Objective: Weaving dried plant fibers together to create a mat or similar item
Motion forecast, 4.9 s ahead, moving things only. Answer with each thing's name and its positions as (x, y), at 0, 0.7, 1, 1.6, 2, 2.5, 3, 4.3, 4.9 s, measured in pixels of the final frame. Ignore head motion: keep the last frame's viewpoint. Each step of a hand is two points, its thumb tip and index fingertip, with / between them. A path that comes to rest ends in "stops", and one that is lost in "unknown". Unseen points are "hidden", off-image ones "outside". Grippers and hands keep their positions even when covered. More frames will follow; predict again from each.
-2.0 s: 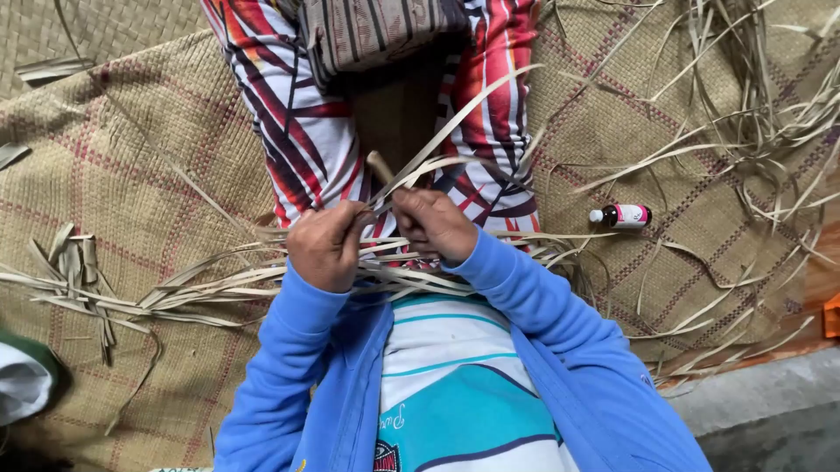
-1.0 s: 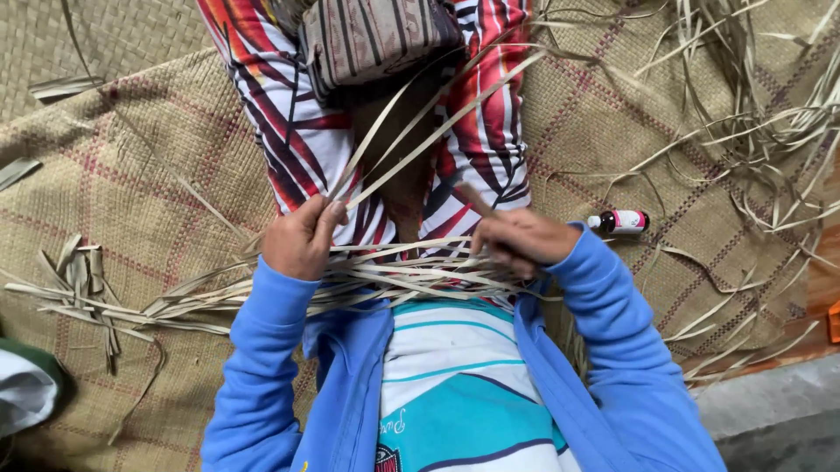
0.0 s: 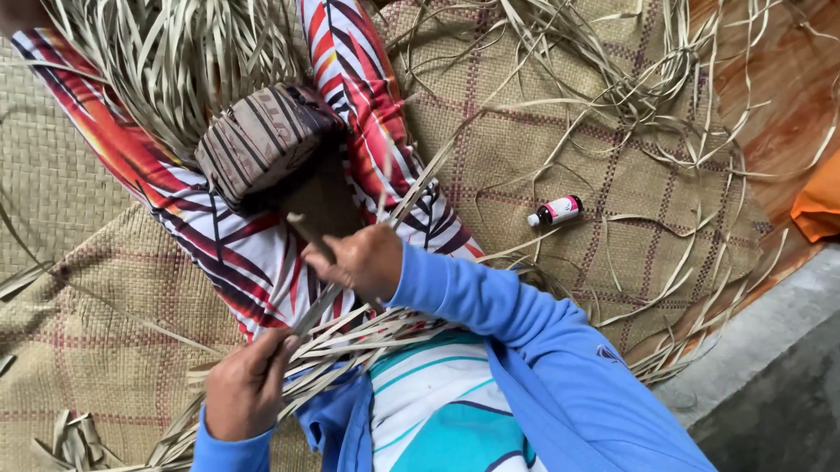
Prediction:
short bamboo scraping stick: (333, 260) (424, 179) (427, 189) (438, 194) (509, 144) (367, 237) (365, 205) (361, 187) (487, 107)
small bunch of long dried leaf strips: (302, 328) (307, 253) (349, 237) (389, 241) (372, 256) (360, 272) (375, 270) (362, 300) (349, 277)
left hand: (293, 343)/(291, 338) (160, 331)/(131, 324) (325, 236)/(319, 212) (381, 249)/(383, 251) (375, 263)/(365, 269) (367, 269)/(370, 273) (374, 279)/(367, 292) (362, 310)/(358, 319) (350, 284)/(353, 288)
right hand: (316, 259)/(312, 250) (403, 172)/(409, 178) (404, 178)/(404, 186) (416, 183)/(418, 192) (502, 122)/(482, 134) (348, 230)/(366, 238) (361, 190)/(387, 208) (359, 187)/(368, 188) (482, 77)/(469, 107)

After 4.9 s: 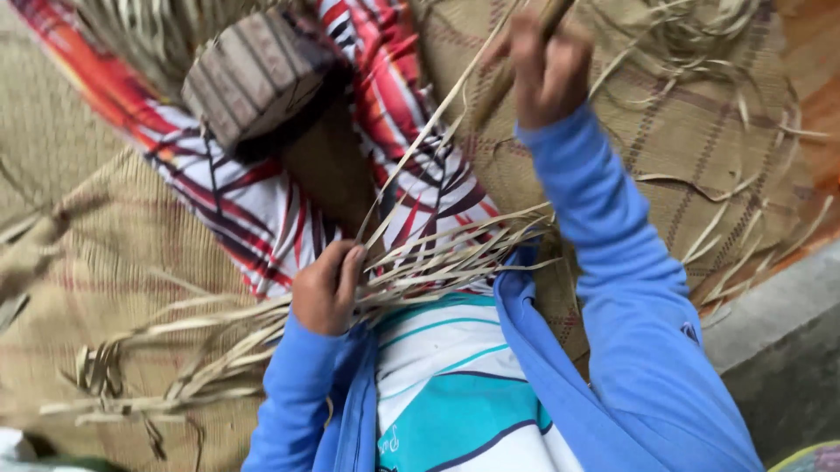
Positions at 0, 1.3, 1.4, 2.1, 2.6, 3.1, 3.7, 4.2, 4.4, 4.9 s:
short bamboo scraping stick: (520, 58) (499, 53) (497, 52) (444, 144) (408, 204) (373, 197) (543, 18) (397, 232) (401, 235) (406, 217)
small bunch of long dried leaf strips: (362, 245) (347, 275) (357, 270) (346, 285) (360, 244) (365, 248) (323, 264) (358, 238) (357, 235) (371, 227)
left hand: (363, 253)/(366, 256) (345, 282)/(350, 294) (356, 273)/(359, 286) (347, 290)/(353, 298) (358, 242)/(364, 252) (368, 251)/(366, 265) (321, 272)/(321, 274) (355, 242)/(364, 259) (354, 238)/(364, 253) (368, 232)/(368, 230)

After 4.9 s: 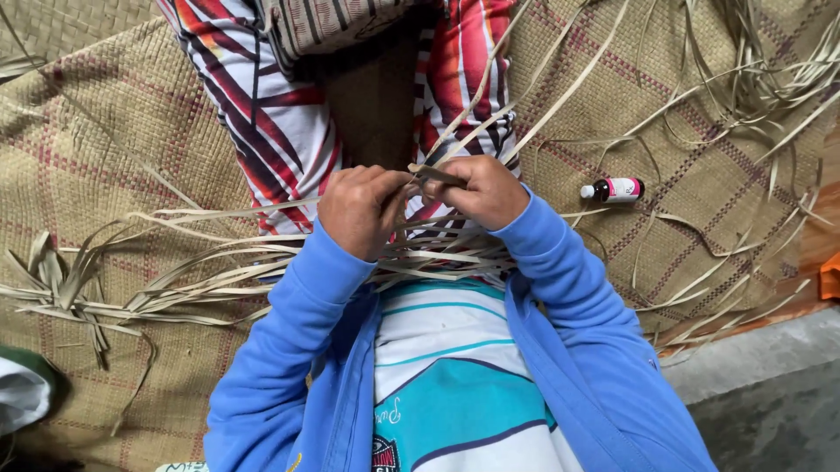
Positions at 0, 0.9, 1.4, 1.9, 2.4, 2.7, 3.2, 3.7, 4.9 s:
short bamboo scraping stick: (453, 181) (435, 157) (583, 7) (534, 95) (409, 187) (526, 64) (582, 74) (426, 127) (435, 191)
small bunch of long dried leaf strips: (415, 181) (409, 186) (355, 205) (365, 203) (382, 213) (362, 224) (360, 212) (387, 217) (389, 219)
left hand: (411, 185)/(411, 184) (416, 193)/(407, 201) (359, 214)/(364, 217) (366, 211)/(366, 223) (382, 224)/(376, 236) (367, 238)/(370, 237) (362, 227)/(363, 226) (392, 231)/(392, 235) (391, 238)/(386, 230)
right hand: (431, 194)/(444, 205) (407, 137)/(431, 159) outside/(590, 4) (534, 58)/(525, 105) (385, 180)/(394, 192) (514, 52)/(526, 48) (591, 31)/(559, 67) (417, 120)/(429, 141) (440, 177)/(425, 177)

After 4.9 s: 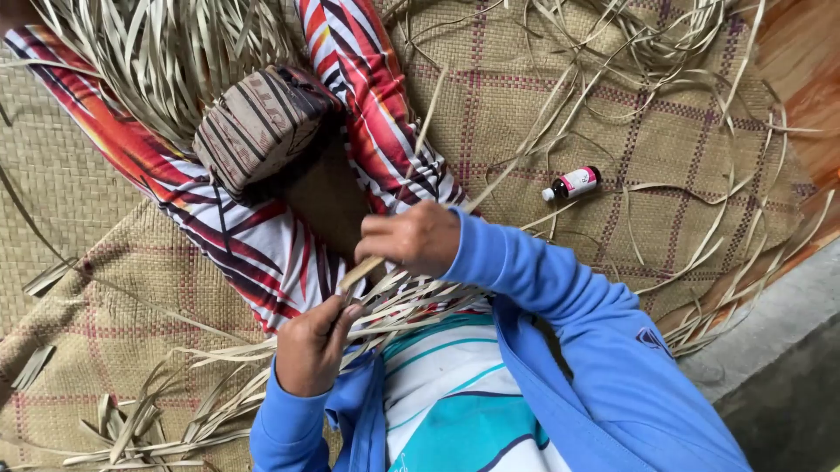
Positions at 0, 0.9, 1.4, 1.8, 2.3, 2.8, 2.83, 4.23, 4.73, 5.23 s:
short bamboo scraping stick: (374, 261) (423, 209) (355, 226) (494, 35) (342, 270) (346, 264) (349, 261) (401, 205) (401, 218) (401, 233)
small bunch of long dried leaf strips: (346, 296) (330, 287) (361, 286) (318, 323) (332, 303) (311, 295) (313, 293) (373, 225) (356, 239) (369, 241)
left hand: (357, 311)/(352, 306) (325, 291)/(336, 300) (359, 297)/(352, 311) (319, 336)/(326, 345) (320, 317)/(321, 311) (303, 298)/(300, 291) (304, 297)/(300, 290) (383, 231)/(372, 225) (348, 250)/(348, 251) (363, 249)/(369, 264)
right hand: (375, 248)/(361, 252) (405, 224)/(399, 226) (333, 216)/(358, 220) (481, 24)/(498, 58) (310, 263)/(308, 261) (329, 259)/(314, 248) (332, 252)/(319, 241) (377, 207)/(390, 206) unknown

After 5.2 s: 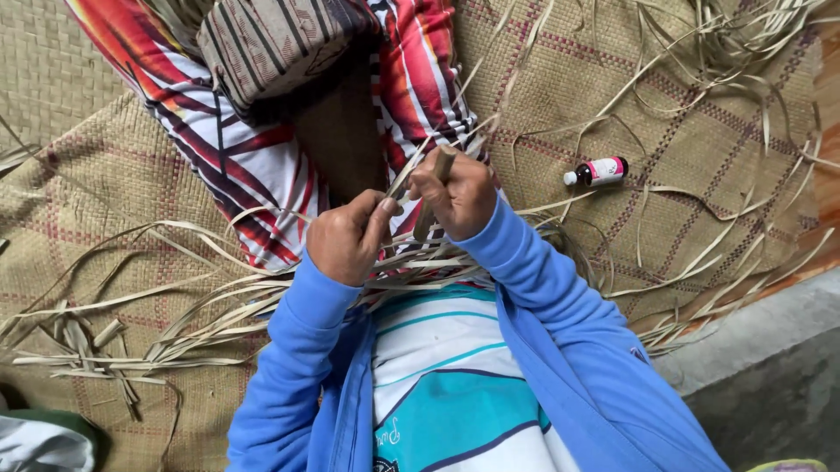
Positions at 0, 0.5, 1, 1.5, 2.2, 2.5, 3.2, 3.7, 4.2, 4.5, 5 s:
short bamboo scraping stick: (433, 191) (439, 124) (641, 6) (422, 196) (496, 65) (606, 20) (410, 193) (501, 60) (576, 39) (503, 135) (378, 190)
small bunch of long dried leaf strips: (395, 194) (385, 216) (339, 226) (390, 211) (362, 229) (338, 223) (386, 219) (350, 232) (354, 214) (363, 210) (383, 227)
left hand: (387, 202)/(388, 219) (389, 224)/(382, 234) (333, 239)/(334, 240) (390, 216)/(389, 235) (367, 237)/(369, 251) (342, 233)/(346, 239) (390, 229)/(389, 247) (358, 243)/(359, 251) (351, 221)/(356, 230) (368, 218)/(373, 230) (393, 230)/(382, 243)
right hand: (414, 175)/(416, 201) (413, 115)/(437, 139) outside (399, 181)/(404, 203) (480, 52)/(502, 76) outside/(595, 32) (388, 193)/(402, 221) (489, 45)/(504, 81) (573, 6)/(560, 37) (493, 111)/(479, 139) (354, 189)/(386, 190)

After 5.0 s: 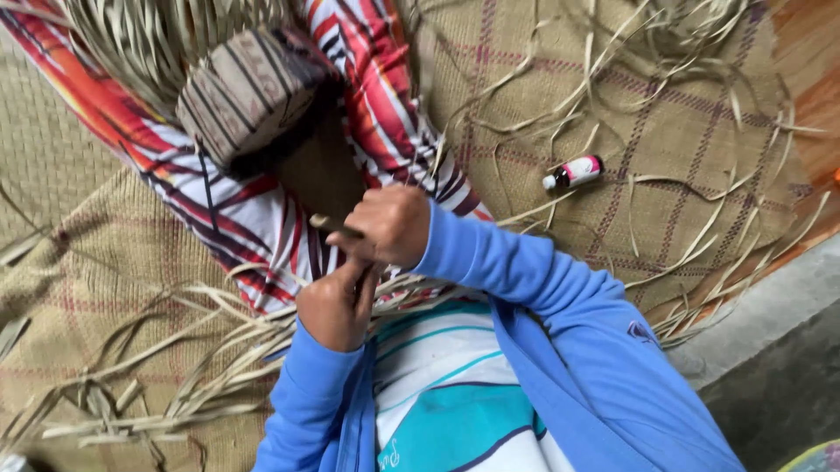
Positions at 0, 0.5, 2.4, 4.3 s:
short bamboo scraping stick: (352, 233) (403, 109) hidden (350, 250)
small bunch of long dried leaf strips: (364, 266) (365, 273) (341, 270) (351, 280)
left hand: (375, 267)/(367, 280) (363, 283)/(364, 283) (342, 283)/(349, 287) (348, 288)/(345, 287)
right hand: (328, 236)/(360, 231) (399, 99)/(389, 92) unknown

